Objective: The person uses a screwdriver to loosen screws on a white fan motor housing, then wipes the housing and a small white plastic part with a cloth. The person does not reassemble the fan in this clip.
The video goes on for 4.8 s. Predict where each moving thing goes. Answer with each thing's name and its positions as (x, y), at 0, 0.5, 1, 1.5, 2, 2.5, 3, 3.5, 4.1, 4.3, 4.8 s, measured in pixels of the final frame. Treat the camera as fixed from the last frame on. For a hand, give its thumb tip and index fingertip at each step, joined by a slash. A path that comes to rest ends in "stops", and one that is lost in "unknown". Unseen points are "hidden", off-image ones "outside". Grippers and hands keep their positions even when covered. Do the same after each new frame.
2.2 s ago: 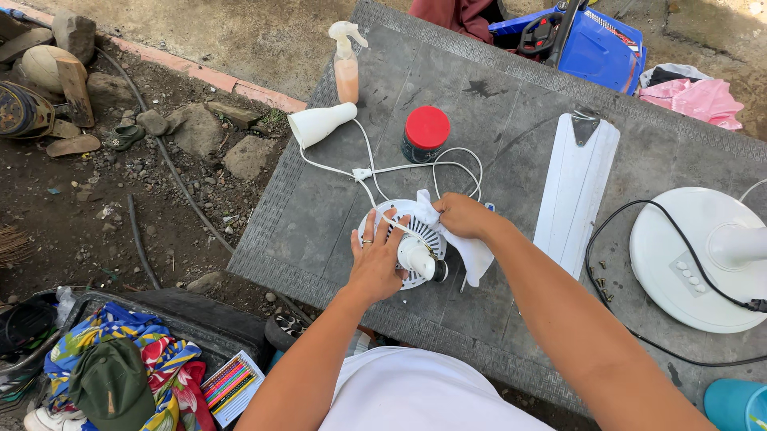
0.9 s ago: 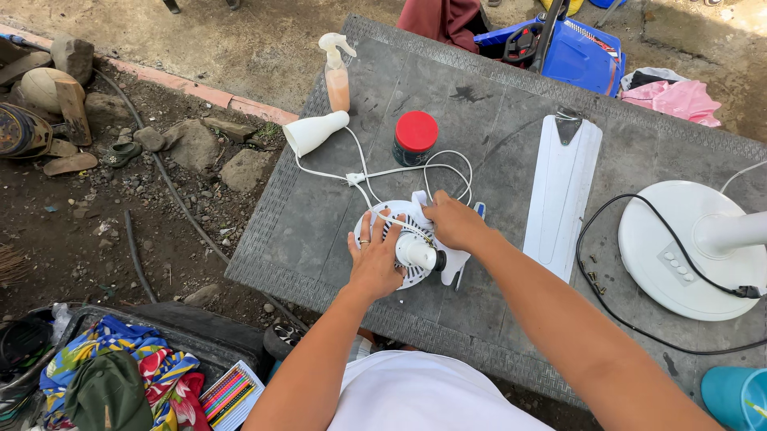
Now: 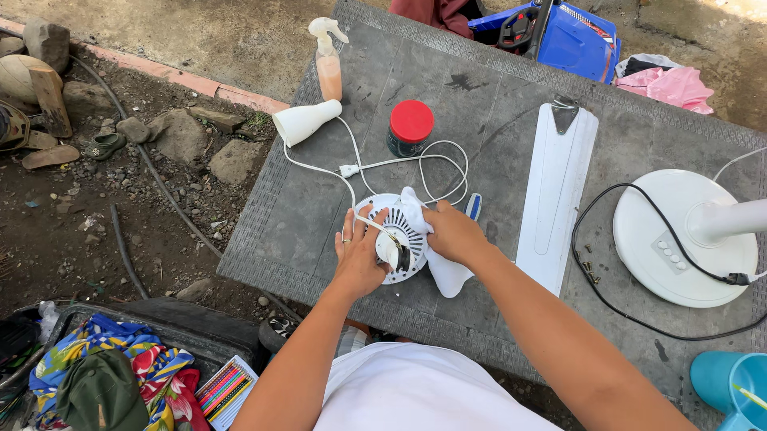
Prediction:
white cloth: (442, 262) (471, 253) (464, 244) (474, 244) (475, 213) (436, 247) (430, 246) (451, 238) (424, 261) (418, 273) (432, 232)
left hand: (389, 272)/(386, 214) (391, 267)/(406, 212) (387, 270)/(395, 211) (390, 258)/(410, 209) (391, 262)/(397, 204) (391, 266)/(392, 206) (391, 266)/(390, 205) (394, 266)/(389, 204) (395, 258)/(381, 203) (396, 257)/(377, 203) (394, 254)/(371, 208)
right hand: (433, 239)/(416, 214) (453, 232)/(443, 230) (461, 217)/(449, 205) (452, 230)/(444, 229) (449, 213)/(444, 209) (422, 214)/(424, 220) (424, 212)/(425, 215) (456, 211)/(451, 208) (432, 234)/(433, 215) (425, 245)/(434, 230) (438, 230)/(430, 216)

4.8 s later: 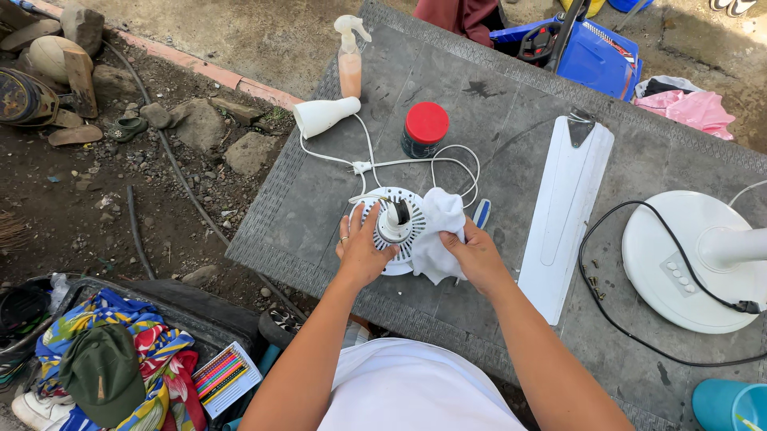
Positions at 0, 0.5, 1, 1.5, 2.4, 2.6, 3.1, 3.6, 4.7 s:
white cloth: (437, 233) (408, 212) (431, 219) (426, 217) (430, 226) (424, 214) (428, 224) (418, 227) (431, 245)
left hand: (397, 253)/(378, 206) (392, 238)/(391, 205) (401, 240)/(396, 210) (406, 233)/(392, 220) (411, 232)/(396, 214) (400, 233)/(392, 217) (413, 234)/(395, 219) (397, 246)/(397, 222) (401, 254)/(398, 222)
right hand: (443, 231)/(436, 218) (400, 228)/(400, 211) (421, 232)/(418, 229) (410, 232)/(414, 217) (420, 241)/(415, 230) (394, 237)/(398, 229) (410, 254)/(410, 233) (384, 236)/(404, 215) (412, 261)/(413, 239)

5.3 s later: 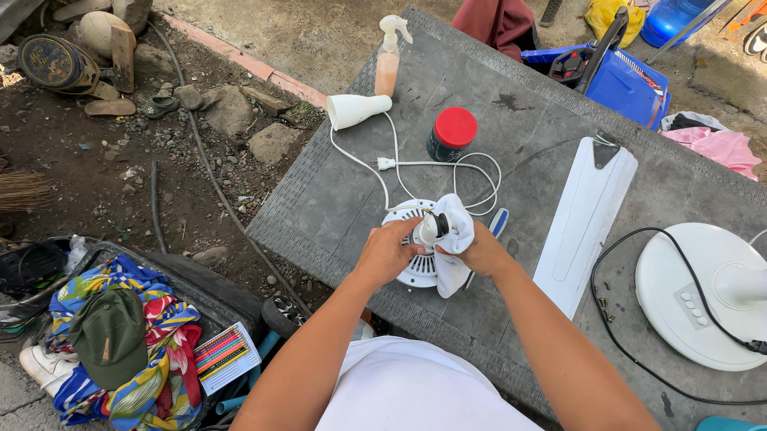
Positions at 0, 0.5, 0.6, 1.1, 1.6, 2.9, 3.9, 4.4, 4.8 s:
white fan motor housing: (419, 242) (421, 243) (421, 245) (414, 240) (437, 228) (433, 212) (439, 222) (429, 221) (431, 222)
white cloth: (453, 237) (472, 247) (472, 246) (451, 232) (481, 202) (459, 245) (485, 267) (464, 237) (469, 262)
white power cord: (417, 164) (420, 163) (419, 166) (419, 163) (396, 204) (399, 204) (400, 195) (393, 206) (392, 208)
left hand: (427, 250)/(423, 219) (410, 231)/(404, 220) (400, 225)/(390, 222) (407, 226)/(406, 229) (445, 249)/(445, 255) (446, 254)/(452, 246) (464, 222)/(471, 199) (457, 225)/(470, 198) (465, 222)/(470, 197)
right hand: (436, 249)/(435, 231) (459, 250)/(461, 232) (462, 246)/(465, 225) (413, 251)/(421, 231) (481, 227)/(477, 214) (466, 219)/(452, 220) (490, 247)/(475, 243) (466, 221)/(457, 221) (473, 232)/(461, 226)

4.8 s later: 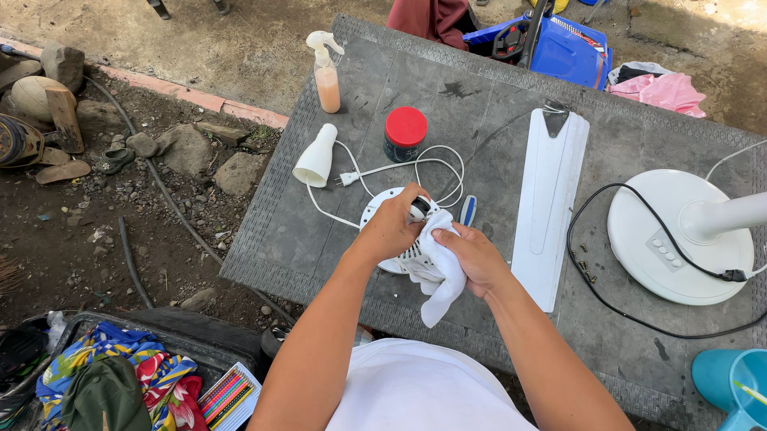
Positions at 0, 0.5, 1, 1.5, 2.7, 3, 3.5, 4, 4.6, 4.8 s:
white cloth: (440, 263) (489, 299) (464, 281) (478, 252) (443, 252) (439, 268) (463, 321) (461, 300) (491, 334) (503, 327)
white plastic cone cover: (315, 157) (315, 157) (315, 157) (324, 195) (352, 184) stops
white power cord: (356, 225) (419, 282) (404, 279) (359, 268) (348, 236) (354, 245) (434, 254) (423, 250) (442, 262) (448, 253)
left hand: (428, 226)/(428, 201) (432, 226)/(425, 200) (367, 233)/(362, 234) (322, 208)/(319, 218) (415, 229)/(414, 235) (424, 224)/(432, 229) (410, 202)/(417, 205) (449, 248)/(453, 256) (391, 206)/(396, 207) (394, 201)/(399, 204)
right hand: (438, 234)/(427, 230) (495, 272)/(483, 268) (481, 251)/(461, 251) (520, 238)/(495, 228) (439, 242)/(427, 239) (431, 248)/(420, 247) (466, 306)/(450, 300) (460, 281)/(447, 282) (493, 312)/(476, 306) (500, 299)/(486, 297)

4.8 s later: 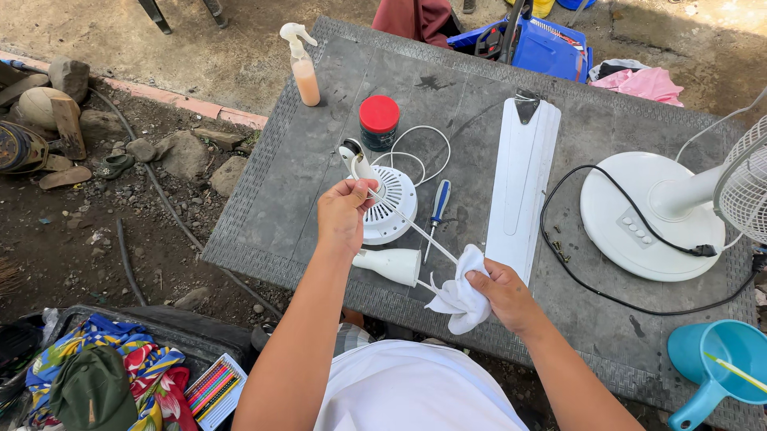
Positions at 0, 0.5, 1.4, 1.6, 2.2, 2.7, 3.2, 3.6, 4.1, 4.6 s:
white cloth: (464, 292) (442, 262) (469, 281) (478, 283) (481, 266) (463, 276) stops
white plastic cone cover: (391, 265) (391, 265) (438, 273) (444, 277) (426, 261) (418, 251) (414, 235) (382, 173) (376, 133) (376, 111)
white power cord: (419, 231) (408, 209) (399, 238) (431, 246) (333, 235) (333, 235) (385, 291) (332, 266) (375, 188) (361, 111)
left hand: (363, 179)/(369, 183) (433, 223)/(440, 227) (421, 285)/(417, 257) (408, 291)/(420, 254) (420, 291)/(415, 251) (427, 269)/(416, 246) (398, 288)/(406, 285) (315, 278)/(316, 277) (389, 193)/(385, 186) (384, 119)/(394, 136)
right hand: (469, 273)/(457, 273) (443, 250)/(430, 244) (486, 265)/(473, 263) (508, 256)/(494, 260) (534, 247)/(502, 240) (453, 277)/(457, 233) (411, 254)/(412, 219) (392, 203)/(407, 153) (380, 168)/(407, 138) (393, 181)/(403, 140)

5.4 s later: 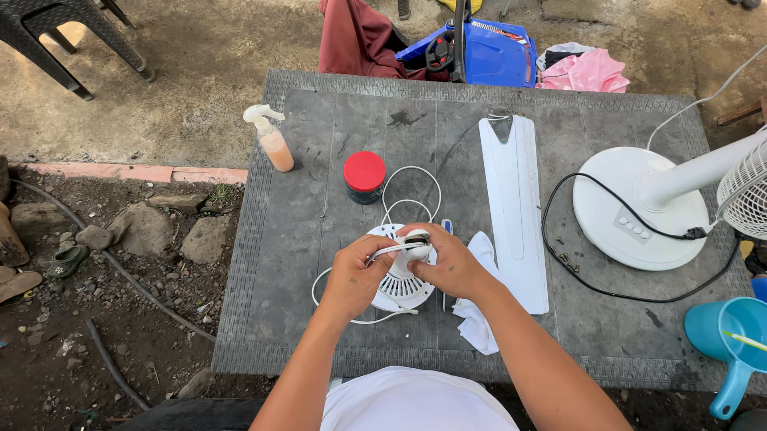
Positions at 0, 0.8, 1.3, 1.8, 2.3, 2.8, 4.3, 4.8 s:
white fan motor housing: (401, 273) (399, 278) (400, 273) (400, 270) (404, 298) (404, 298) (397, 272) (417, 277)
white cloth: (477, 309) (477, 309) (477, 309) (472, 310) (460, 270) (405, 291) (404, 271) (410, 253)
white plastic cone cover: (410, 254) (410, 261) (405, 261) (399, 258) (406, 274) (406, 274) (396, 266) (399, 268)
white power cord: (378, 254) (350, 322) (350, 322) (350, 322) (423, 341) (364, 368) (321, 296) (321, 296)
left hand: (394, 253)/(397, 245) (420, 228)/(418, 233) (393, 269)/(391, 240) (383, 298)/(378, 262) (411, 320)/(417, 310) (427, 354)/(424, 361) (400, 265)/(396, 244) (398, 265)/(394, 245)
right hand: (413, 270)/(401, 236) (404, 270)/(402, 240) (413, 282)/(409, 242) (473, 287)/(481, 283) (503, 256)/(483, 244) (442, 277)/(423, 275) (420, 277)/(417, 248) (414, 278)/(415, 248)

